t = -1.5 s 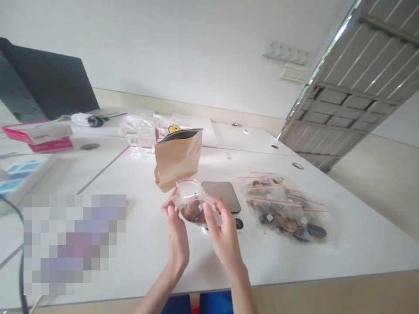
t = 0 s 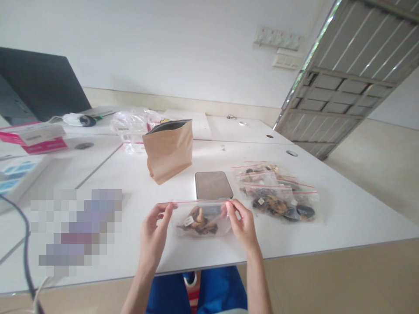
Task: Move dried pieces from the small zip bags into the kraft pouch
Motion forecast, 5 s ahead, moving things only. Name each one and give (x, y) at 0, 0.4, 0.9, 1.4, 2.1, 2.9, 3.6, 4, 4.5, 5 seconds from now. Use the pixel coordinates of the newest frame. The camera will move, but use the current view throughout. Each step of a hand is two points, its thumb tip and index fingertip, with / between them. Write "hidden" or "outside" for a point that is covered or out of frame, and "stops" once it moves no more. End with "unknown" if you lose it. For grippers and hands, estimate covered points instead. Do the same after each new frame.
clear zip bag of brown dried pieces with white label: (200, 220) (200, 218) (198, 220) (196, 220) (198, 220) (197, 226) (198, 229) (199, 228) (202, 227) (206, 229)
left hand: (173, 203)/(175, 208) (176, 206)/(179, 207) (178, 206)/(178, 212) (182, 208)/(185, 206) (183, 211)/(186, 210) (190, 217)/(189, 221) (191, 222)/(192, 222) (186, 219)/(189, 218) (187, 220)/(193, 217) (200, 222)/(202, 224)
right hand: (227, 203)/(222, 213) (225, 205)/(220, 211) (218, 208)/(223, 218) (212, 207)/(211, 208) (214, 207)/(210, 208) (206, 216)/(203, 218) (207, 223)/(204, 221) (211, 215)/(208, 217) (213, 216)/(212, 221) (213, 229)/(209, 225)

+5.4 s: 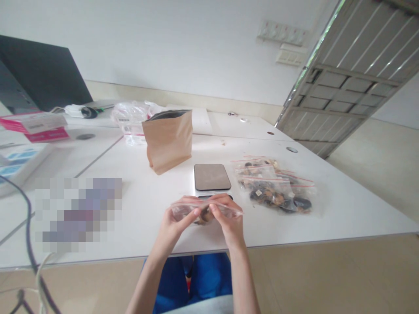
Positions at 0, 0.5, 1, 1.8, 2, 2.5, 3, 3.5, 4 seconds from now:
clear zip bag of brown dried pieces with white label: (204, 212) (204, 212) (207, 213) (210, 214) (210, 211) (251, 204) (273, 198) (265, 198) (265, 198)
brown kraft paper pouch: (168, 141) (168, 141) (168, 141) (168, 141) (168, 141) (168, 141) (168, 142) (175, 145) (177, 144)
left hand: (201, 208)/(204, 206) (200, 204)/(203, 207) (201, 205)/(203, 208) (201, 208)/(204, 206) (201, 201)/(202, 201) (194, 186)/(211, 195) (164, 159)/(143, 149) (170, 167)/(165, 161) (171, 170)/(162, 163)
right hand: (211, 205)/(209, 206) (208, 206)/(205, 205) (209, 204)/(207, 206) (207, 203)/(207, 207) (210, 199)/(208, 202) (261, 182)/(251, 194) (265, 193)/(259, 187) stops

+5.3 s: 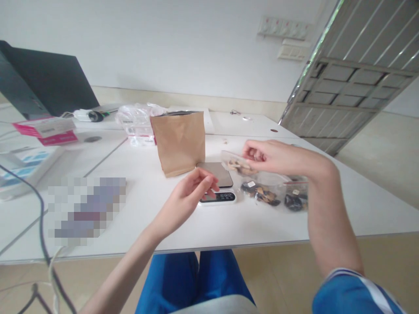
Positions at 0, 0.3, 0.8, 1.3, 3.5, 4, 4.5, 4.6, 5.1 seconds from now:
small clear zip bag: (238, 164) (195, 151) (188, 156) (200, 160) (178, 177) (177, 177) (176, 176) (176, 176) (179, 173)
handful of dried brown pieces: (237, 167) (198, 157) (190, 161) (202, 166) (177, 175) (173, 179) (176, 167) (179, 167) (187, 115)
left hand: (212, 175)/(214, 185) (186, 134)/(188, 149) (179, 136)/(178, 151) (177, 161)/(173, 175) (175, 165)/(181, 163) unknown
right hand: (248, 164)/(246, 163) (184, 136)/(186, 138) (178, 146)/(189, 153) (200, 132)/(214, 140) (175, 192)/(172, 182) (167, 187)/(170, 182) (170, 171)/(172, 169) (170, 164)/(173, 161) (183, 107)/(186, 108)

